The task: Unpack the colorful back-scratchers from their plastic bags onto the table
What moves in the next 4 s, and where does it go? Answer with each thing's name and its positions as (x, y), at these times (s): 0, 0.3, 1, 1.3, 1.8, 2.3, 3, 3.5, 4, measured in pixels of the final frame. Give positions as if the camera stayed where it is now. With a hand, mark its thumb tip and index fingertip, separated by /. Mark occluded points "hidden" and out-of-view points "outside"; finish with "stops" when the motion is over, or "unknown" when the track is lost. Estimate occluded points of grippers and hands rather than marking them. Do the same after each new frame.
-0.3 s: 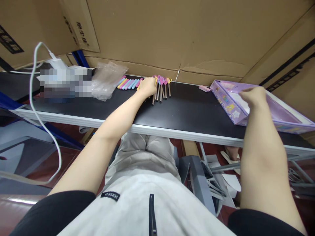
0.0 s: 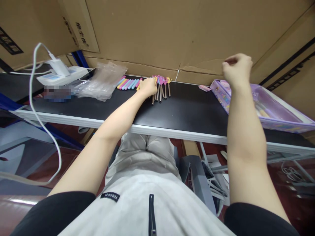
yellow back-scratcher with metal shaft: (154, 94) (155, 90) (155, 90) (156, 86) (170, 83) (180, 78) (183, 78) (196, 79) (197, 80)
yellow handle sleeve: (139, 84) (139, 84) (139, 84) (139, 84) (139, 84) (144, 80) (151, 74) (162, 84) (163, 85)
left hand: (153, 90)/(155, 87) (153, 91)/(153, 88) (155, 92)/(153, 89) (155, 89)/(155, 88) (166, 82)/(164, 85) (144, 89)/(142, 88) (150, 77)/(149, 73) (156, 86)/(158, 84) (155, 88)/(158, 86)
right hand: (225, 65)/(223, 62) (180, 79)/(178, 78) (167, 94)/(165, 93) (166, 93)/(164, 91) (165, 77)/(169, 83) (177, 70)/(177, 77) (182, 71)/(181, 76) (199, 77)/(196, 78) (196, 69)/(195, 77)

